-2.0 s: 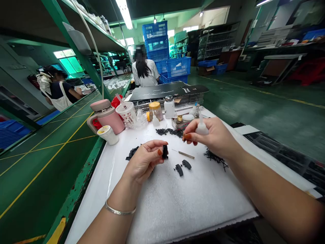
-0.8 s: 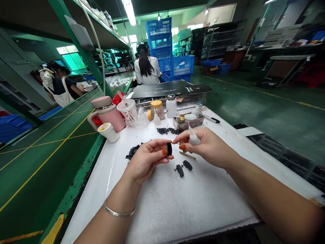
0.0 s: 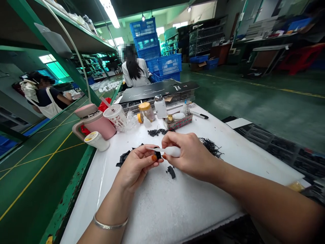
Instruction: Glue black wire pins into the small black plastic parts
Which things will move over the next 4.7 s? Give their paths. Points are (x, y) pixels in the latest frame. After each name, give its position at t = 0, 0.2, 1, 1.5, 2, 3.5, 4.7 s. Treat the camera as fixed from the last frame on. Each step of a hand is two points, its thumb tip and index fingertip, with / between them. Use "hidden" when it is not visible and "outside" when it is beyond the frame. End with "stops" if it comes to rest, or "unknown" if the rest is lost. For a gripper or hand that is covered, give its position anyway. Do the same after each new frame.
white glue bottle: (172, 151) (170, 155) (171, 143) (174, 129) (179, 128) (180, 125) (171, 146)
small black plastic part: (158, 155) (158, 150) (157, 149) (153, 148) (155, 150) (156, 151) (158, 149)
left hand: (160, 157)/(158, 148) (161, 157)/(158, 148) (158, 153)/(158, 148) (154, 152)/(154, 147) (155, 154)/(155, 149) stops
right hand: (169, 154)/(166, 151) (171, 155)/(165, 153) (162, 152)/(166, 151) (171, 128)/(167, 125) (173, 132)/(174, 128) (176, 127)/(177, 125) (161, 152)/(162, 155)

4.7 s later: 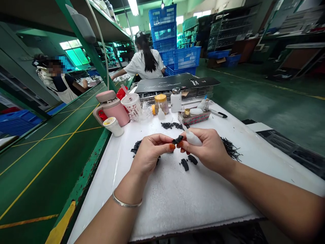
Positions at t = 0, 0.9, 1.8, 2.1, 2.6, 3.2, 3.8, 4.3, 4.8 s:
white glue bottle: (192, 138) (213, 114) (213, 114) (212, 115) (210, 117) (208, 117) (208, 117) (205, 122) (199, 134)
small black plastic part: (178, 140) (199, 115) (200, 114) (199, 115) (196, 119) (195, 119) (195, 119) (192, 123) (183, 138)
left hand: (176, 145)/(172, 142) (168, 127)/(171, 126) (162, 130)/(166, 127) (142, 128)/(146, 128) (126, 142)/(130, 141) (155, 136)/(152, 134) (160, 147)/(161, 142) (167, 139)/(170, 141) (171, 141)/(168, 140)
right hand: (181, 142)/(181, 146) (201, 118)/(204, 124) (202, 118)/(203, 122) (201, 119)/(203, 124) (196, 121)/(200, 127) (197, 122)/(201, 128) (196, 121)/(200, 128) (192, 126)/(196, 131) (186, 139)/(187, 143)

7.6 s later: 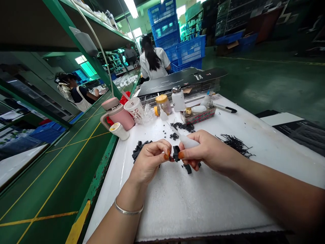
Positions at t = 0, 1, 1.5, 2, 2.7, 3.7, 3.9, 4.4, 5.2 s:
white glue bottle: (188, 142) (188, 143) (187, 144) (185, 145) (187, 146) (199, 140) (208, 127) (205, 137) (203, 135)
small black plastic part: (176, 153) (176, 153) (176, 154) (175, 154) (174, 153) (191, 175) stops
small black plastic part: hidden hidden hidden hidden hidden (157, 150) (157, 148) (154, 139) (157, 143)
left hand: (172, 153)/(170, 156) (172, 154)/(170, 156) (171, 154)/(173, 158) (169, 155)/(170, 159) (171, 153)/(169, 155) (158, 151)/(161, 148) (159, 149)/(161, 147) (156, 142)/(155, 131) (157, 146)/(157, 136)
right hand: (180, 157)/(183, 155) (180, 158)/(183, 155) (181, 160)/(183, 156) (179, 159)/(181, 158) (180, 158)/(184, 161) (195, 151)/(195, 152) (203, 139)/(206, 138) (209, 147)/(208, 144) (205, 144)/(204, 145)

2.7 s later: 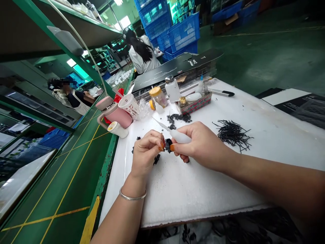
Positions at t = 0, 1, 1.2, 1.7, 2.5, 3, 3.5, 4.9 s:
white glue bottle: (180, 137) (193, 129) (202, 115) (201, 125) (198, 124) (185, 123) (183, 136) (182, 115)
small black plastic part: (169, 145) (189, 165) stops
small black plastic part: hidden (155, 144) (154, 142) (149, 134) (151, 138) (164, 143) (167, 145) (164, 140)
thin black wire pin: hidden hidden (202, 138) hidden hidden (167, 141) (164, 138) hidden
left hand: (165, 145)/(163, 148) (156, 144)/(158, 142) (156, 143)/(158, 141) (149, 136)/(148, 126) (151, 141)/(151, 131) (163, 146)/(165, 135) (168, 148)/(169, 136) (165, 142)/(166, 138)
right hand: (174, 149)/(177, 152) (190, 141)/(190, 142) (198, 127)/(201, 127) (205, 135)/(204, 133) (200, 132)/(200, 133) (171, 140)/(174, 136) (165, 146)/(170, 145) (176, 113)/(176, 112)

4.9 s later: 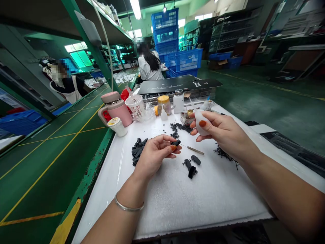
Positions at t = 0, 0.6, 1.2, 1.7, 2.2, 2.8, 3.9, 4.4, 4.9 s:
white glue bottle: (202, 123) (205, 124) (202, 125) (206, 122) (192, 138) (194, 144) (193, 139) (206, 127) (205, 126)
small black plastic part: (176, 143) (176, 146) (177, 147) (176, 146) (176, 142) hidden (182, 144) (190, 133) (190, 133)
left hand: (178, 145)/(177, 142) (177, 148)/(176, 137) (179, 150)/(178, 137) (178, 149)/(175, 134) (178, 144)/(169, 127) (178, 142)/(180, 149) (183, 149)/(183, 151) (146, 127)/(147, 126) (162, 139)/(166, 141)
right hand: (199, 120)/(194, 120) (197, 128)/(198, 127) (194, 129)/(196, 129) (200, 123)/(201, 126) (180, 146)/(177, 139) (189, 142)/(185, 140) (182, 141)/(188, 147) (190, 129)/(194, 134) (192, 129)/(196, 136)

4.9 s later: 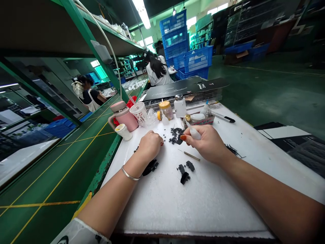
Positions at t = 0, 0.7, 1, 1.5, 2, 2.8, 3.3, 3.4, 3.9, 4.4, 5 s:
white glue bottle: (194, 134) (189, 144) (188, 147) (193, 134) (196, 131) (191, 144) (187, 149) (187, 150) (185, 146) (185, 147) (185, 153)
small black plastic part: (180, 140) (174, 151) (173, 153) (178, 141) (182, 137) (174, 149) (171, 155) (170, 156) (170, 156) (170, 157) (169, 162)
tiny black plastic wheel: hidden (165, 144) (172, 169) (172, 169) (167, 160) (161, 147) (163, 148) (162, 146) (165, 150) (164, 153) (164, 156)
left hand: (160, 143)/(164, 146) (165, 144)/(164, 142) (165, 147)/(165, 144) (175, 167)/(177, 166) unknown
right hand: (181, 136)/(186, 142) (174, 147)/(181, 154) (173, 149)/(179, 156) (179, 138)/(186, 142) (182, 133)/(188, 139) (174, 146)/(182, 152) (171, 151)/(178, 158) (171, 152)/(178, 158) (168, 153)/(177, 159) (167, 154)/(178, 160) (170, 159)/(177, 165)

